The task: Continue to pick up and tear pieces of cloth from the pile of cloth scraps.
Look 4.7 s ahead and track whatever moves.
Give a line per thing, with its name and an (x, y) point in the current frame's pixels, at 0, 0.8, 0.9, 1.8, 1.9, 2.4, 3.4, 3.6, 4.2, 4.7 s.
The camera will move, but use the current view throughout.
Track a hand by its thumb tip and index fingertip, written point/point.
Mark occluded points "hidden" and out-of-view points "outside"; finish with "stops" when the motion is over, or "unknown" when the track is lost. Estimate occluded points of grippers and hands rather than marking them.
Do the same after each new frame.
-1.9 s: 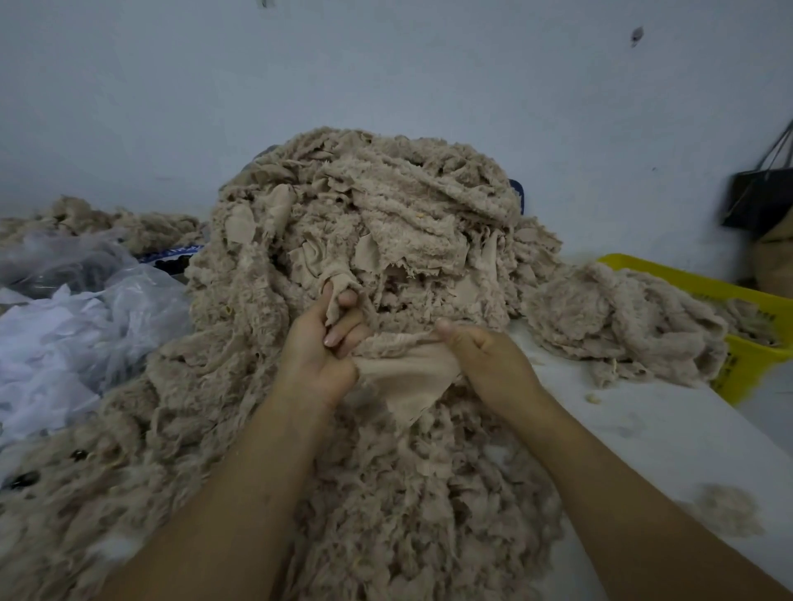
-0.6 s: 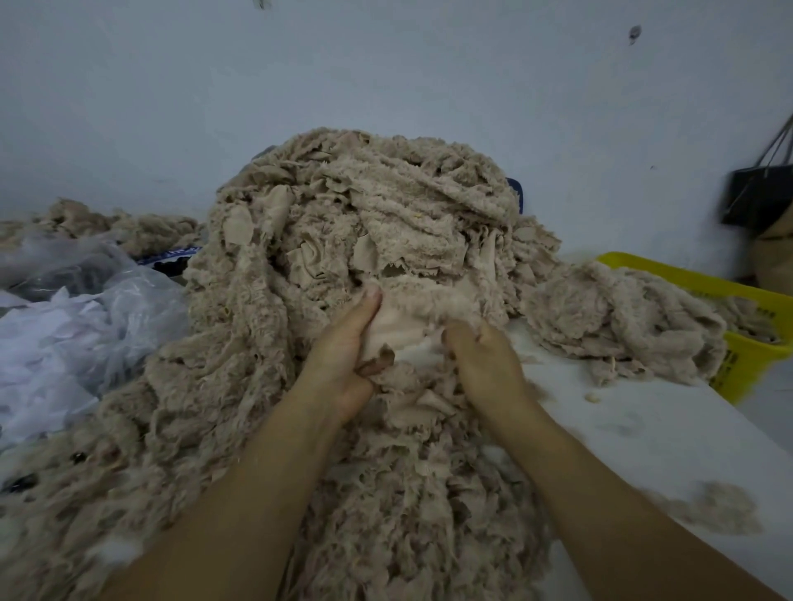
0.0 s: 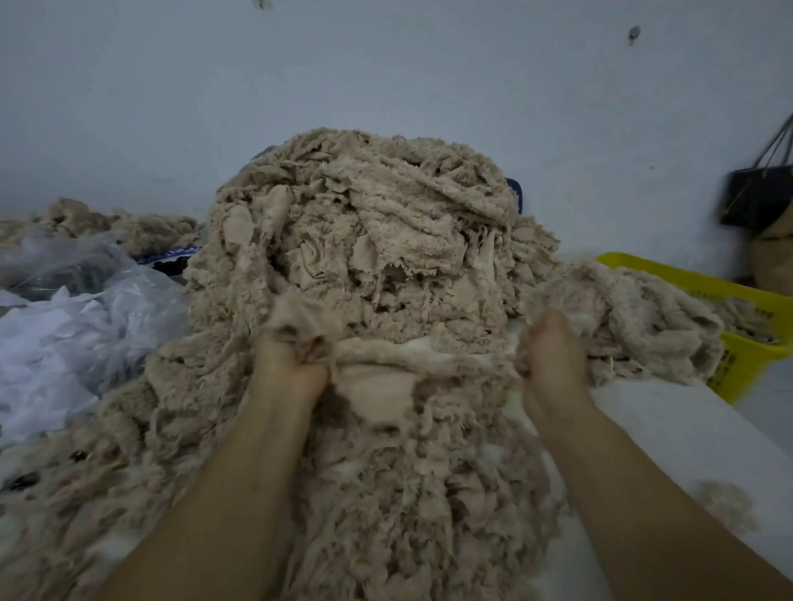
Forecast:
beige cloth scrap: (378, 369) (380, 338) (383, 328) (382, 310) (378, 305) (312, 330) (651, 274) stops
beige cloth scrap: hidden hidden hidden hidden hidden hidden (456, 341) (452, 347) (459, 313) (442, 331)
left hand: (320, 321)/(310, 320) (333, 299)/(338, 275) (337, 310)/(333, 282) (371, 290)/(386, 304) (358, 288)/(380, 303) (296, 311)/(315, 315) (445, 345)/(461, 358) (441, 339)/(454, 352) (444, 315)/(442, 334) (371, 330)/(373, 325)
right hand: (535, 318)/(531, 336) (425, 336)/(433, 358) (450, 308)/(444, 337) (382, 352)/(385, 368) (400, 343)/(402, 374) (457, 305)/(460, 347) (484, 326)/(469, 337) (476, 334)/(462, 346) (474, 306)/(442, 336) (512, 313)/(509, 335)

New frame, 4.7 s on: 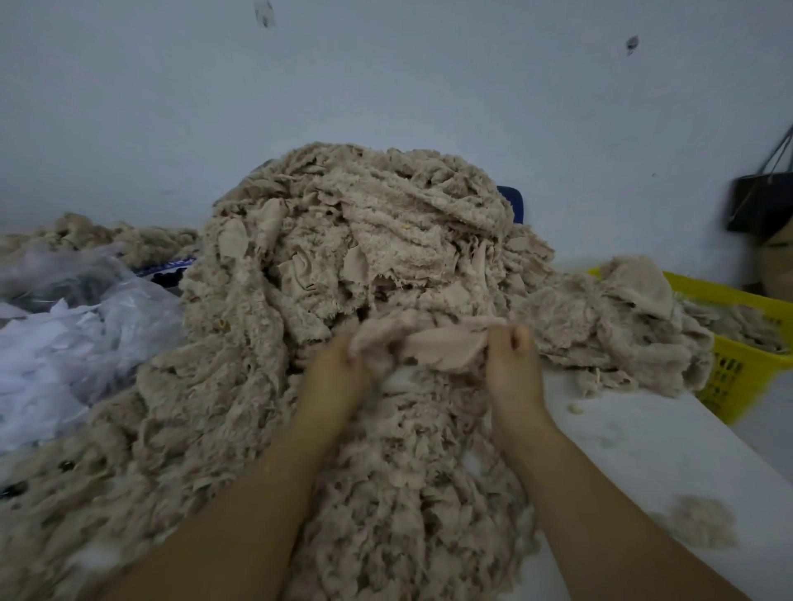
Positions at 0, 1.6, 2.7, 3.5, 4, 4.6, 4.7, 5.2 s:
beige cloth scrap: (428, 342) (419, 373) (396, 420) (411, 415) (415, 409) (386, 404) (384, 404) (411, 374)
left hand: (358, 341)/(361, 336) (387, 318)/(431, 342) (402, 319)/(425, 342) (425, 346)/(421, 371) (330, 310)/(368, 327) (332, 298)/(358, 302) (326, 305)/(357, 310) (365, 301)/(385, 311)
right hand: (496, 325)/(493, 347) (437, 322)/(421, 333) (399, 342)/(388, 377) (432, 322)/(406, 342) (476, 303)/(450, 334) (490, 315)/(484, 341) (427, 314)/(443, 338) (430, 329)/(408, 337)

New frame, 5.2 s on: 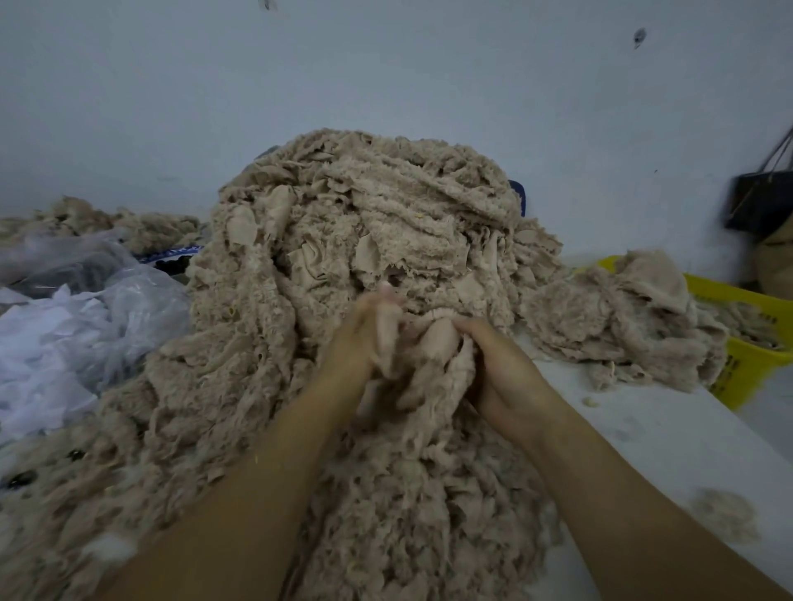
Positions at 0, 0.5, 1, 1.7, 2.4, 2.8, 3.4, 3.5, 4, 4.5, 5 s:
beige cloth scrap: (428, 366) (401, 353) (431, 359) (413, 331) (593, 306) stops
beige cloth scrap: hidden hidden hidden hidden (411, 344) (402, 341) (404, 354) (444, 363) (431, 334) (422, 348) (383, 328)
left hand: (381, 291)/(402, 301) (378, 308)/(392, 314) (417, 301)/(440, 332) (406, 299)/(426, 319) (373, 340)/(364, 333) (349, 308)/(352, 300) (398, 305)/(416, 316) (442, 315)/(443, 348) (393, 300)/(412, 320) (407, 292)/(432, 315) (348, 290)/(384, 288)
right hand: (447, 320)/(423, 328) (427, 344)/(433, 358) (465, 305)/(435, 331) (388, 348)/(397, 343) (466, 331)/(459, 340) (441, 349)/(445, 363) (401, 346)/(394, 378) (453, 301)/(410, 351) (473, 297)/(447, 305) (458, 305)/(433, 315) (462, 297)/(423, 317)

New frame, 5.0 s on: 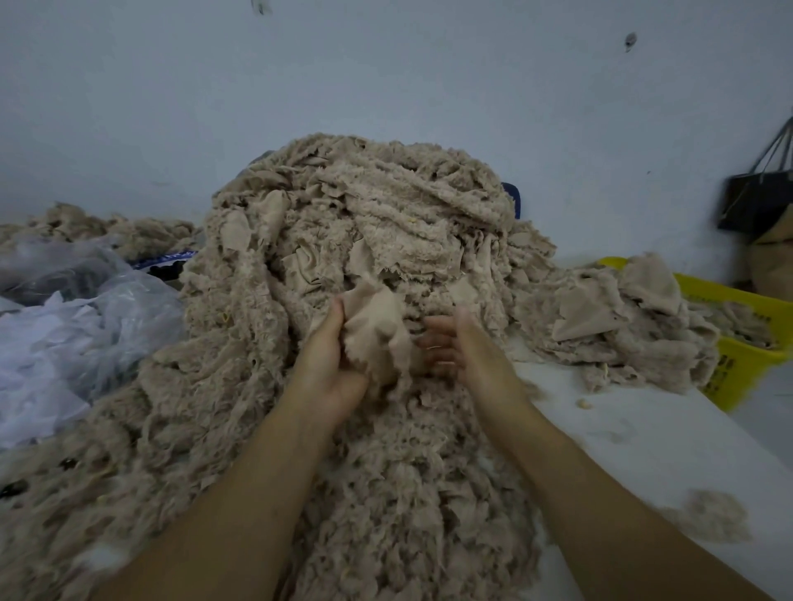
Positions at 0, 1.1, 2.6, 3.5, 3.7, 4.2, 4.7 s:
beige cloth scrap: (377, 332) (411, 346) (429, 322) hidden hidden hidden hidden
small heap of beige cloth pieces: (619, 327) (619, 327) (619, 327) (703, 313) (760, 403) hidden hidden
beige cloth scrap: hidden hidden hidden (406, 342) (443, 317) (417, 333) (432, 335)
left hand: (341, 295)/(378, 293) (405, 308)/(423, 338) (451, 360)/(444, 366) (365, 346)/(369, 351) (417, 332)/(408, 347) (381, 308)/(384, 307) (430, 364)/(465, 356)
right hand: (455, 301)/(417, 322) (412, 326)/(407, 325) (441, 330)/(433, 338) (590, 278)/(587, 278) (506, 276)/(489, 294) (477, 313)/(478, 330) (432, 317)/(433, 339)

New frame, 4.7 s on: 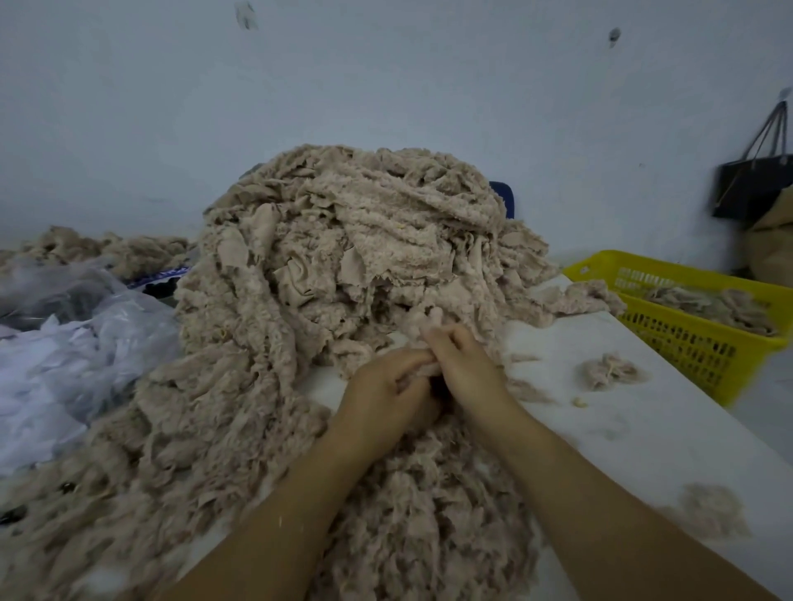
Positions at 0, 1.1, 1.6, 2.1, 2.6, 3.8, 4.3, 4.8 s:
beige cloth scrap: (424, 341) (431, 362) (382, 358) (367, 359) (404, 383) (392, 357) (377, 357) (401, 364)
left hand: (422, 371)/(456, 362) (423, 353)/(422, 377) (286, 338)/(323, 328) (359, 325)/(385, 326) (421, 363)/(432, 368) (336, 309)/(346, 314) (351, 311)/(387, 326) (349, 315)/(360, 329)
right hand: (422, 323)/(424, 345) (441, 339)/(421, 308) (524, 329)/(497, 321) (462, 315)/(451, 337) (454, 345)/(436, 337) (448, 290)/(469, 353) (404, 356)/(405, 362) (440, 328)/(435, 326)

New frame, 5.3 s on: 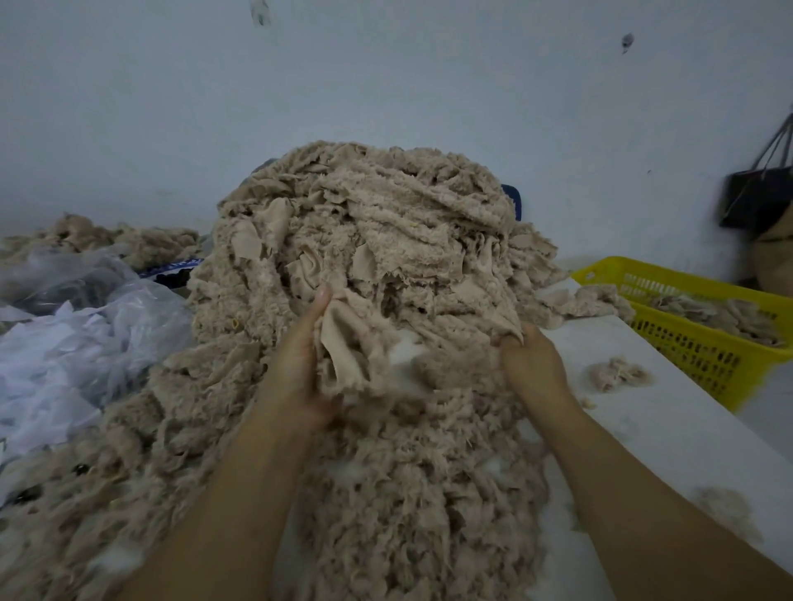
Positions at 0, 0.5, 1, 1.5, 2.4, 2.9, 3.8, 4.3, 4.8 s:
beige cloth scrap: (359, 347) (379, 361) (382, 334) (355, 347) (343, 344) (443, 333) (638, 340) stops
beige cloth scrap: hidden hidden hidden hidden (461, 400) (448, 426) (418, 358) (407, 350) (429, 370)
left hand: (341, 288)/(366, 306) (369, 304)/(399, 328) (323, 300)/(355, 301) (343, 296)/(393, 299) (319, 316)/(357, 308) (373, 312)/(420, 322) (411, 333)/(416, 360) (391, 317)/(417, 328) (439, 358)/(406, 378)
right hand: (505, 333)/(498, 326) (393, 349)/(400, 358) (496, 323)/(497, 342) (446, 307)/(410, 347) (427, 335)/(452, 383) (437, 324)/(430, 346) (420, 323)/(418, 358) (413, 332)/(399, 373) (454, 318)/(446, 340)

